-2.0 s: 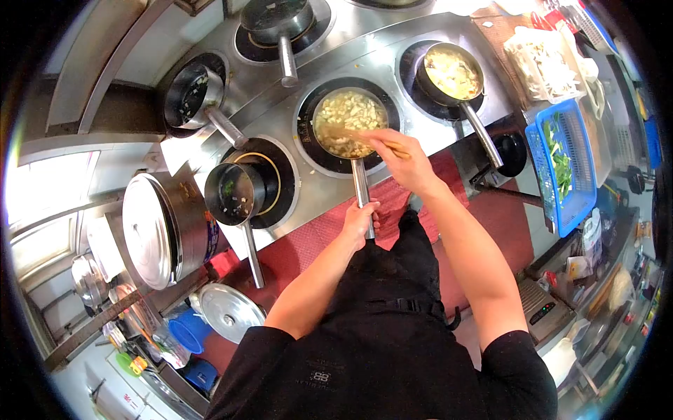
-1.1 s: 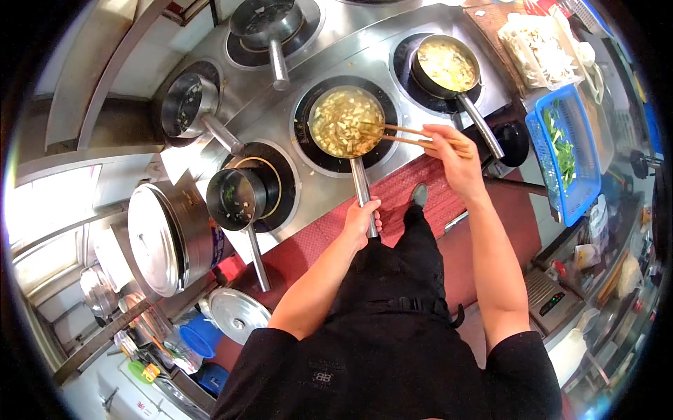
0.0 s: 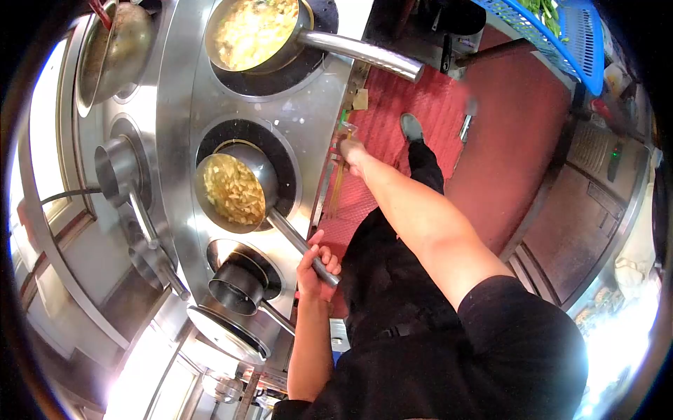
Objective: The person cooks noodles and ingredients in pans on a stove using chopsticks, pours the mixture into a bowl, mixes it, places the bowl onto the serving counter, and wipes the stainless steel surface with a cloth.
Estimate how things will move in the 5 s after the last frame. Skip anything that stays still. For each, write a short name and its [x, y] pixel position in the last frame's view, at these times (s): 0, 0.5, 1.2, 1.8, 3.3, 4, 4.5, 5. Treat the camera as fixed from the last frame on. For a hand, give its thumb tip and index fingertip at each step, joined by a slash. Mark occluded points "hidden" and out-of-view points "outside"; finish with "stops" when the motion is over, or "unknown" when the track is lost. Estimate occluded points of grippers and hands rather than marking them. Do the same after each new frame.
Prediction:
steel saucepan with long handle: [237, 189] [234, 189] [286, 236] [605, 288] [608, 320] [617, 323] [609, 331] [604, 335]
pair of long wooden chopsticks: [339, 181] [385, 206] [459, 249] [581, 326] [544, 413] [571, 359] [581, 378] [595, 361]
blue-and-white ceramic bowl: hidden hidden hidden hidden [563, 408] [592, 341] [599, 351] [599, 351]
left hand: [313, 247]/[321, 231] [312, 246]/[320, 232] [353, 296]/[350, 287] [557, 337]/[557, 330] [597, 336]/[597, 333] [609, 337]/[608, 333] [603, 343]/[602, 339] [600, 345]/[599, 341]
right hand: [337, 141]/[331, 134] [345, 145]/[343, 144] [498, 241]/[484, 245] [582, 333]/[581, 326] [552, 414]/[550, 412] [589, 341]/[583, 341] [583, 382]/[580, 378] [594, 364]/[594, 362]

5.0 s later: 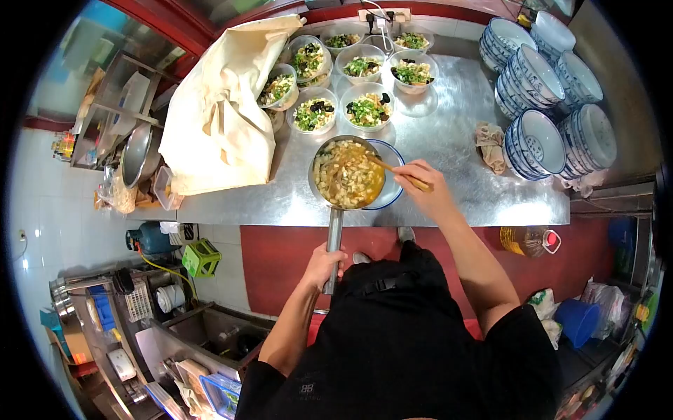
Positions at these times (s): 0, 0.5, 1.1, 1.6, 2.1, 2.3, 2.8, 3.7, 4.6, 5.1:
steel saucepan with long handle: [347, 173] [343, 159] [352, 159] [349, 157] [342, 153] [331, 154] [319, 162] [325, 153] [282, 179] [288, 174]
pair of long wooden chopsticks: [397, 173] [408, 190] [403, 176] [423, 188] [428, 190] [430, 186] [415, 174] [429, 186] [416, 184] [417, 182]
left hand: [345, 254]/[344, 250] [338, 242]/[336, 238] [332, 240]/[322, 233] [326, 239]/[319, 233] [328, 236]/[321, 231] [326, 239]/[318, 234] [326, 244]/[323, 239] [321, 238]/[311, 232] [309, 253]/[304, 247] [315, 251]/[315, 245]
right hand: [404, 174]/[403, 169] [413, 192]/[408, 186] [410, 172]/[405, 164] [438, 187]/[432, 179] [447, 189]/[441, 183] [448, 183]/[442, 176] [430, 174]/[422, 166] [446, 180]/[439, 174] [435, 181]/[426, 177] [446, 181]/[438, 172]

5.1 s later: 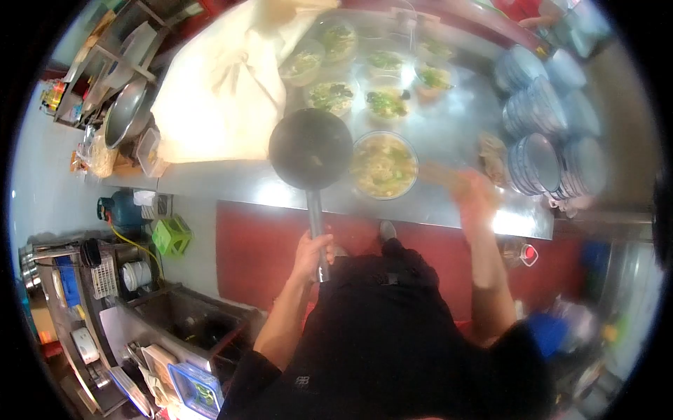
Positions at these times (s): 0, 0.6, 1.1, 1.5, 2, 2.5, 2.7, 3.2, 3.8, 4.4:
steel saucepan with long handle: [310, 149] [278, 168] [240, 192] [235, 196] [237, 211] [247, 198] [246, 206] [242, 237] [258, 375] [304, 413]
pair of long wooden chopsticks: [447, 177] [301, 245] [284, 245] [281, 228] [291, 202] [303, 179] [298, 199] [297, 256] [278, 359] [266, 391]
blue-and-white ceramic bowl: [383, 165] [383, 165] [387, 164] [451, 83] [485, 5] outside outside hidden hidden hidden
left hand: [329, 235]/[327, 229] [288, 237]/[299, 241] [269, 243]/[282, 245] [269, 231]/[285, 238] [276, 215]/[292, 221] [289, 196]/[304, 199] [284, 218]/[297, 222] [284, 266]/[301, 272] [301, 376]/[301, 371] [304, 406]/[302, 404]
right hand: [475, 181]/[468, 172] [407, 201]/[408, 198] [408, 187]/[408, 175] [472, 112]/[467, 105] [492, 22]/[487, 21] [474, 7]/[469, 14] outside [341, 158]/[346, 159] [261, 350]/[271, 355] [252, 387]/[253, 387]

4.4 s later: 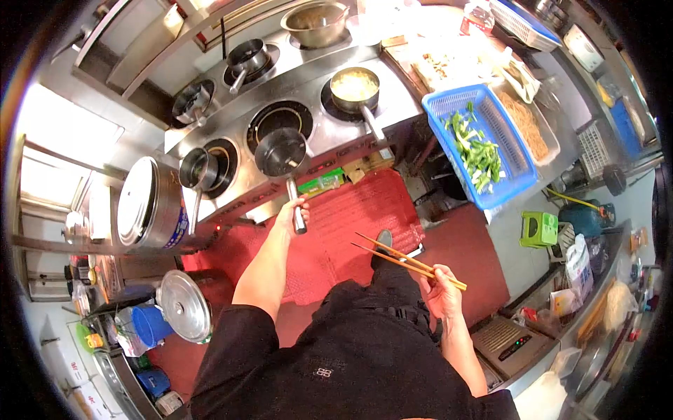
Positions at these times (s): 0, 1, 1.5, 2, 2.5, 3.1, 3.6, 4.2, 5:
steel saucepan with long handle: [282, 153] [273, 128] stops
pair of long wooden chopsticks: [410, 261] [393, 108] [383, 77] [350, 65] [366, 70] [379, 69] [376, 53] [361, 74] [353, 67]
left hand: [303, 199]/[306, 195] [364, 125]/[363, 130] [360, 123]/[358, 129] [361, 124]/[363, 133] stops
right hand: [442, 271]/[438, 268] [426, 107]/[417, 109] [397, 73]/[392, 76] [355, 64]/[353, 63] [369, 67]/[366, 66] [385, 66]/[382, 65] [379, 52]/[375, 50] [365, 73]/[360, 72] [356, 67]/[352, 65]

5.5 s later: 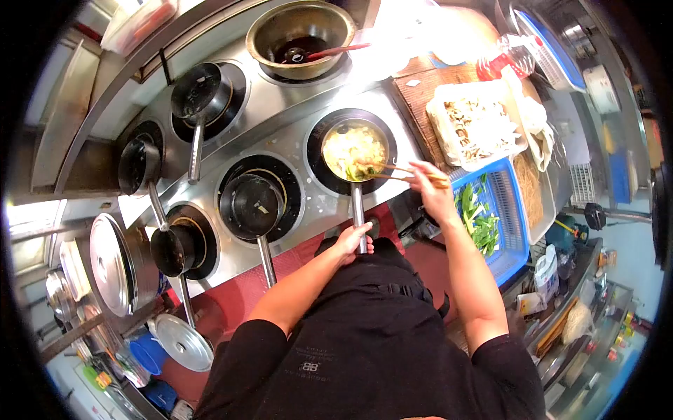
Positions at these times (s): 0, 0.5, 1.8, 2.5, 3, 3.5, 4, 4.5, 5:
pair of long wooden chopsticks: [405, 173] [397, 196] [379, 213] [365, 169] [349, 158] [326, 157] [366, 202] [386, 163] [396, 162]
pale mushroom pieces: hidden hidden [501, 132] [383, 167] [362, 161] [372, 149] hidden hidden hidden
left hand: [370, 223]/[367, 230] [375, 202]/[380, 192] [379, 201]/[392, 194] [373, 160]/[386, 162] [367, 162]/[367, 165] [342, 157]/[334, 154] [353, 191]/[373, 184] [357, 223]/[355, 220] [364, 226]/[355, 220]
right hand: [417, 171]/[410, 164] [424, 193]/[412, 187] [496, 126]/[496, 128] [402, 179]/[397, 171] [367, 161]/[371, 166] [386, 148]/[386, 143] [389, 205]/[380, 197] [397, 162]/[393, 162] [403, 163]/[398, 158]

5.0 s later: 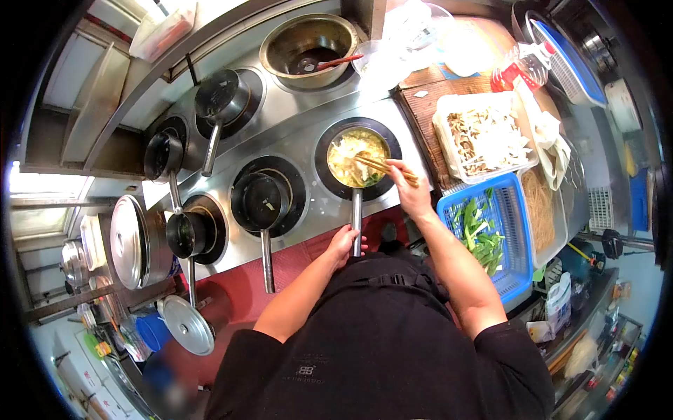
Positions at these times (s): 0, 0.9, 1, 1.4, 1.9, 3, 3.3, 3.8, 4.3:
pair of long wooden chopsticks: [386, 169] [387, 173] [402, 166] [399, 173] [384, 156] [407, 174] [390, 149] [413, 166] [427, 193]
left hand: [358, 231]/[353, 225] [358, 231]/[361, 228] [358, 231]/[360, 228] [359, 230]/[361, 227] [364, 231]/[367, 228] [365, 230]/[368, 227] [364, 230]/[368, 228] [365, 230]/[367, 228] [364, 209]/[366, 202]
right hand: [393, 170]/[388, 165] [397, 172]/[393, 170] [414, 161]/[409, 159] [409, 170]/[404, 167] [395, 156]/[390, 152] [416, 162]/[410, 160] [401, 141]/[395, 139] [433, 160]/[427, 157] [442, 192]/[434, 187]

